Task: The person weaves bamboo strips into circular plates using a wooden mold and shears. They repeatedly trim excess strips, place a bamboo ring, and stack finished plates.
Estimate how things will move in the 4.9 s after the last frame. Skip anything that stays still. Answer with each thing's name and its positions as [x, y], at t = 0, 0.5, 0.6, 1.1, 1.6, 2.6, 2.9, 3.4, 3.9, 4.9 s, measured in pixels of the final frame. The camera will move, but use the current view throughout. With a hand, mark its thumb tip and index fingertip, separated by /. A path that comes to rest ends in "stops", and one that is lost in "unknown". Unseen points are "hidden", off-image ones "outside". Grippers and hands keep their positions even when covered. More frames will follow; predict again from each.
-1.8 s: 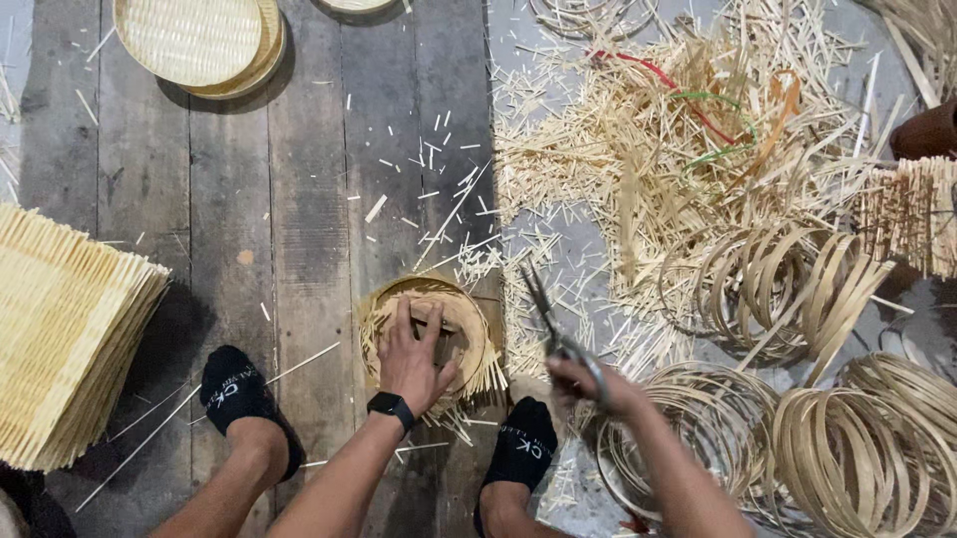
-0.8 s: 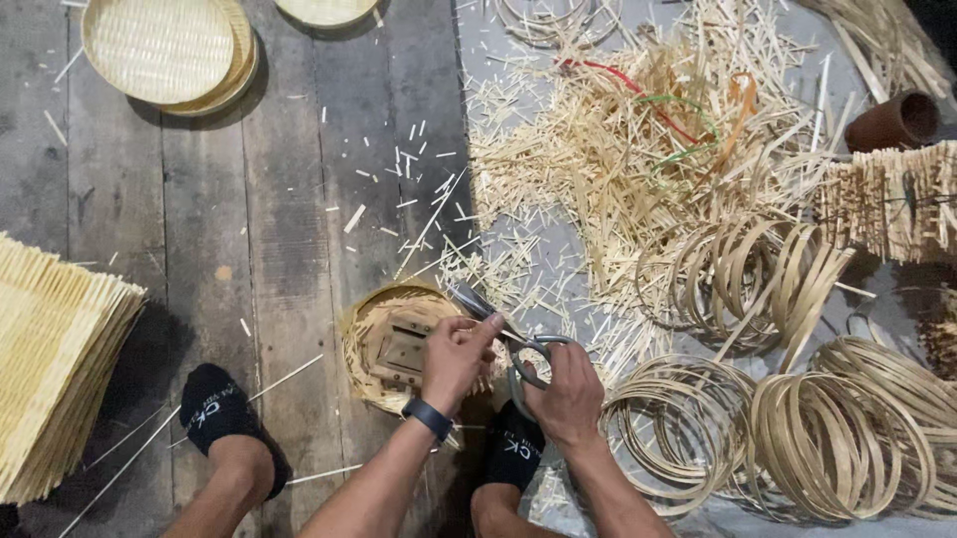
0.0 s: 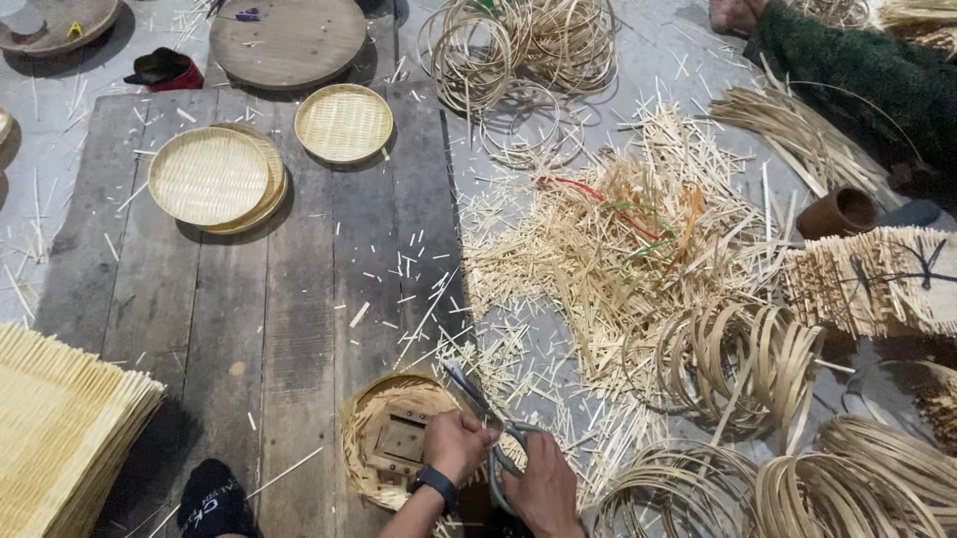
metal shears: [495, 423] [522, 441] [532, 442] [492, 416] [493, 415] [498, 409] [499, 405] [485, 408] [483, 404] [490, 411]
round wooden mold: [405, 438] [405, 438] [405, 438] [418, 438] [418, 438] [426, 433] [427, 433] [425, 443] stops
left hand: [493, 436]/[478, 441] [503, 320]/[472, 291] [502, 369]/[460, 323] [435, 456]/[402, 401] [433, 461]/[423, 400] [446, 463]/[402, 399] [438, 473]/[414, 397] [420, 489]/[430, 401] [453, 460]/[417, 403] [428, 485]/[442, 412]
right hand: [505, 470]/[524, 434] [522, 479]/[547, 468] [531, 479]/[552, 480] [502, 448]/[531, 421] [504, 434]/[523, 420] [517, 428]/[528, 416] [509, 422]/[524, 400] [509, 428]/[526, 411] [501, 431]/[521, 406] [512, 421]/[516, 400]

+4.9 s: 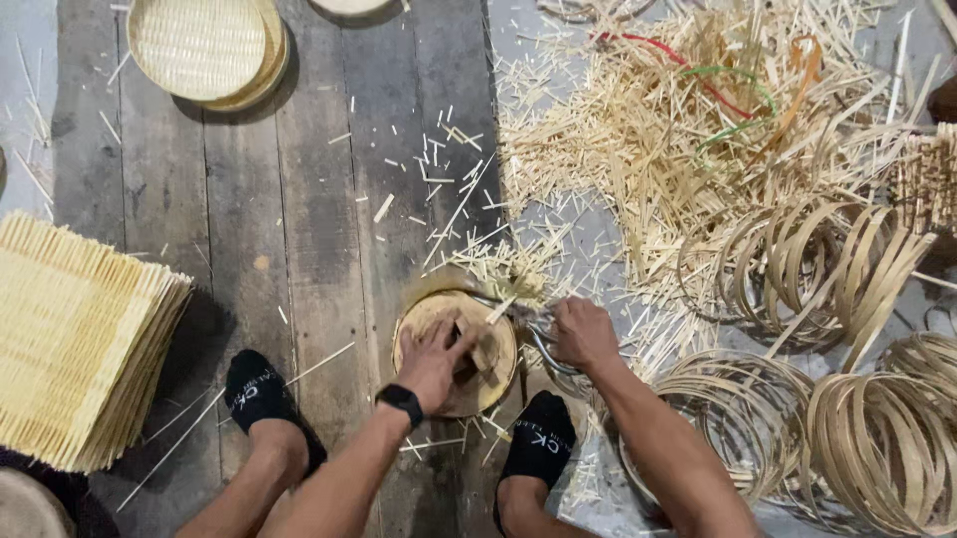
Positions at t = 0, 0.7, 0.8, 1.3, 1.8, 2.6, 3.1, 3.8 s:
metal shears: [529, 317] [532, 317] [534, 320] [537, 320] [551, 315] [607, 288] [615, 301] [615, 301]
left hand: [462, 388]/[476, 316] [494, 378]/[476, 317] [491, 384]/[480, 322] [483, 397]/[494, 331] [493, 371]/[455, 312] [475, 350]/[463, 298] [479, 298]/[469, 284] [505, 304]/[494, 298]
right hand: [552, 327]/[558, 305] [549, 341]/[571, 319] [557, 331]/[567, 318] [559, 332]/[566, 316] [559, 326]/[573, 316] [589, 308]/[618, 312] [531, 327]/[534, 327] [504, 351]/[511, 346]

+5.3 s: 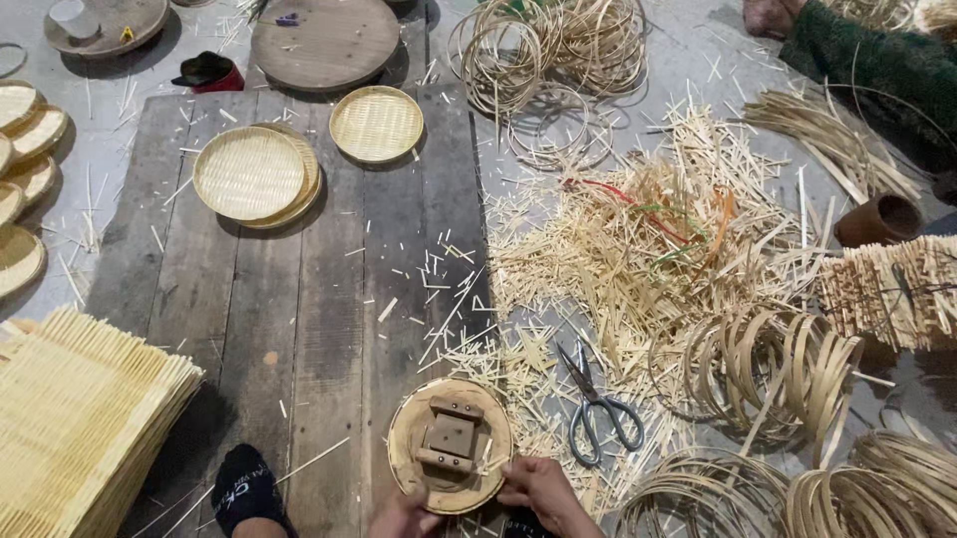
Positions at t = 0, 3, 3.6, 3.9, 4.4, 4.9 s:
round wooden mold: [450, 441] [423, 441] [424, 442] hidden hidden hidden
round woven bamboo plate: [450, 445] [352, 167] stops
woven bamboo mat: [78, 418] [78, 418] outside [436, 438] [433, 435] [417, 434]
left hand: [416, 471]/[431, 462] [252, 422]/[226, 397] [4, 448]/outside [382, 513]/[396, 480] [364, 452]/[335, 436] [380, 443]/[369, 435]
right hand: [500, 454]/[491, 460] [458, 462]/[452, 463] [487, 466]/[475, 479] [513, 437]/[482, 441] [483, 441]/[487, 433] [545, 428]/[551, 418]

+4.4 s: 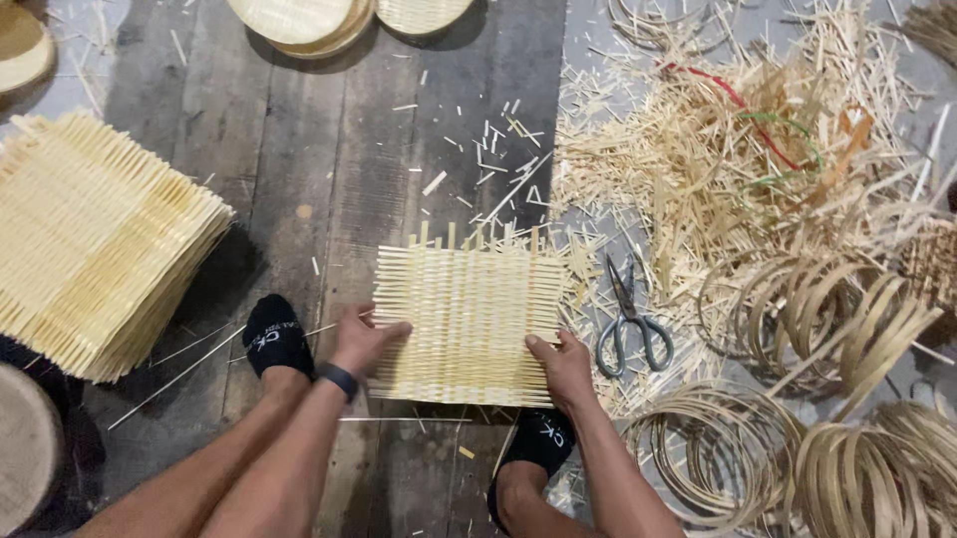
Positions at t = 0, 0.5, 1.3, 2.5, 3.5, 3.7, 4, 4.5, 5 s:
thin bamboo ring: hidden hidden [883, 495] [554, 537] [479, 424] [479, 431] [477, 436] [472, 435] [470, 400]
bunch of bamboo rings: [867, 484] [867, 484] [855, 492] [818, 482] stops
left hand: [405, 326]/[374, 304] [421, 320]/[408, 309] [378, 283]/[352, 270] [458, 352]/[511, 381] [385, 312]/[401, 347] [416, 315]/[412, 356] [422, 318]/[403, 355] [438, 319]/[426, 352] [389, 288]/[388, 321]
right hand: [528, 338]/[531, 331] [597, 338]/[604, 330] [856, 522]/[849, 509] [582, 399]/[580, 394] [621, 359]/[587, 382] [593, 354]/[607, 404] [573, 359]/[595, 400] [568, 355]/[591, 393] [579, 337]/[573, 371]

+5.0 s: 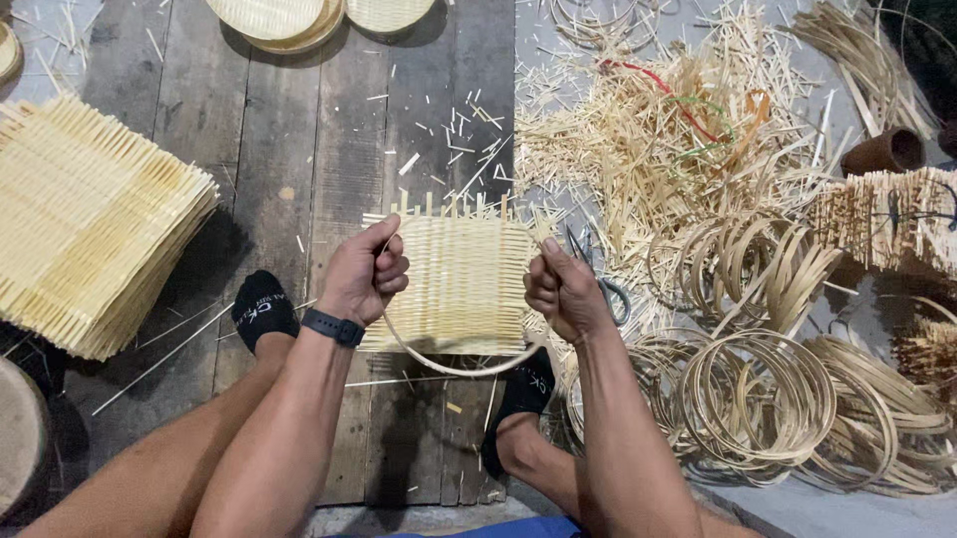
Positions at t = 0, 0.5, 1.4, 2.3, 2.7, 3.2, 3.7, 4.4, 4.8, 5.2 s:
metal shears: [589, 269] [589, 269] [589, 269] [589, 269] [589, 269] [589, 269] [589, 269] [594, 271] [587, 288] [524, 269]
round wooden mold: hidden hidden hidden hidden hidden hidden [498, 241] [453, 257] [463, 262] [465, 261]
woven bamboo mat: [453, 284] [453, 284] [453, 284] [444, 269] [448, 270] [448, 275] [496, 252] [448, 273] [459, 279] [459, 277]
thin bamboo ring: [464, 306] [446, 283] [443, 281] [447, 271] [448, 256] [446, 255] [449, 257] [454, 260] [465, 260] [465, 259]
left hand: [389, 216]/[389, 245] [387, 265]/[381, 256] [391, 274]/[382, 270] [427, 227]/[420, 215] [438, 206]/[439, 205] [441, 198]/[441, 202] [469, 263]/[468, 245] [469, 272]/[442, 224] [467, 283]/[480, 239] [499, 273]/[472, 236]
right hand: [549, 245]/[547, 276] [501, 273]/[508, 262] [497, 272]/[503, 264] [418, 328]/[434, 259] [412, 320]/[417, 266] [460, 196]/[466, 231] [626, 275]/[635, 285] [588, 299]/[607, 288] [574, 300]/[589, 303] [540, 290]/[556, 282]

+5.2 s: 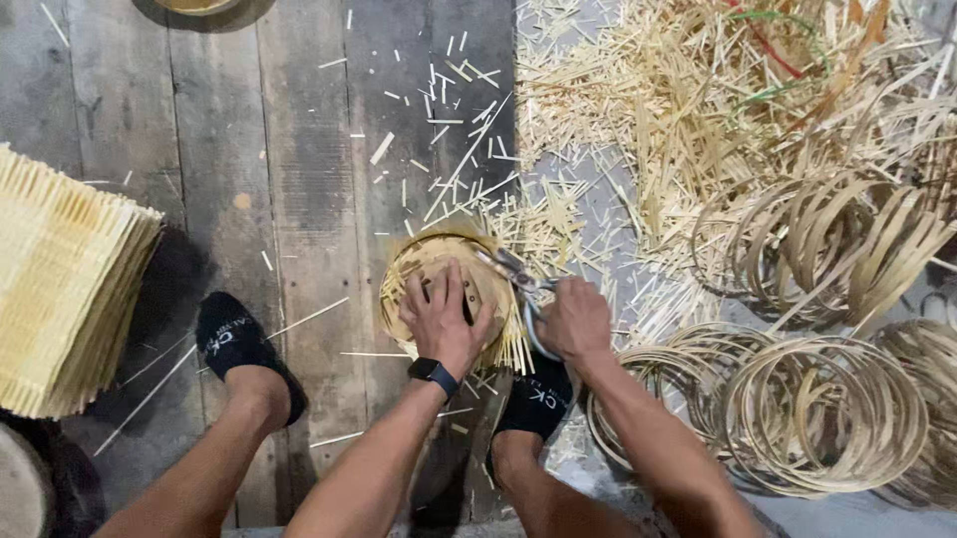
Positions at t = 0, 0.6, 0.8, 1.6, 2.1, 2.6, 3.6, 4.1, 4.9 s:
metal shears: [526, 287] [549, 275] [545, 272] [538, 264] [551, 273] [558, 273] [547, 283] [589, 278] [552, 287]
round wooden mold: [447, 296] [463, 294] [468, 296] [477, 291] [479, 297] [473, 297] [477, 305] [477, 304] [484, 313]
woven bamboo mat: [449, 299] [462, 298] [467, 300] [472, 294] [474, 298] [470, 296] [477, 305] [477, 304] [485, 313]
thin bamboo ring: [447, 293] [463, 291] [468, 293] [477, 291] [479, 297] [473, 297] [477, 305] [477, 304] [484, 313]
left hand: [491, 307]/[455, 262] [497, 325]/[485, 268] [496, 333]/[494, 277] [511, 308]/[449, 255] [502, 339]/[483, 261] [511, 326]/[470, 256] [498, 354]/[509, 291] [509, 329]/[460, 272] [508, 346]/[479, 271]
right hand: [548, 311]/[569, 297] [568, 292]/[582, 273] [573, 289]/[583, 276] [570, 292]/[586, 274] [575, 285]/[593, 276] [573, 281]/[593, 270] [568, 291]/[589, 275] [584, 300]/[599, 296] [574, 312]/[600, 296]

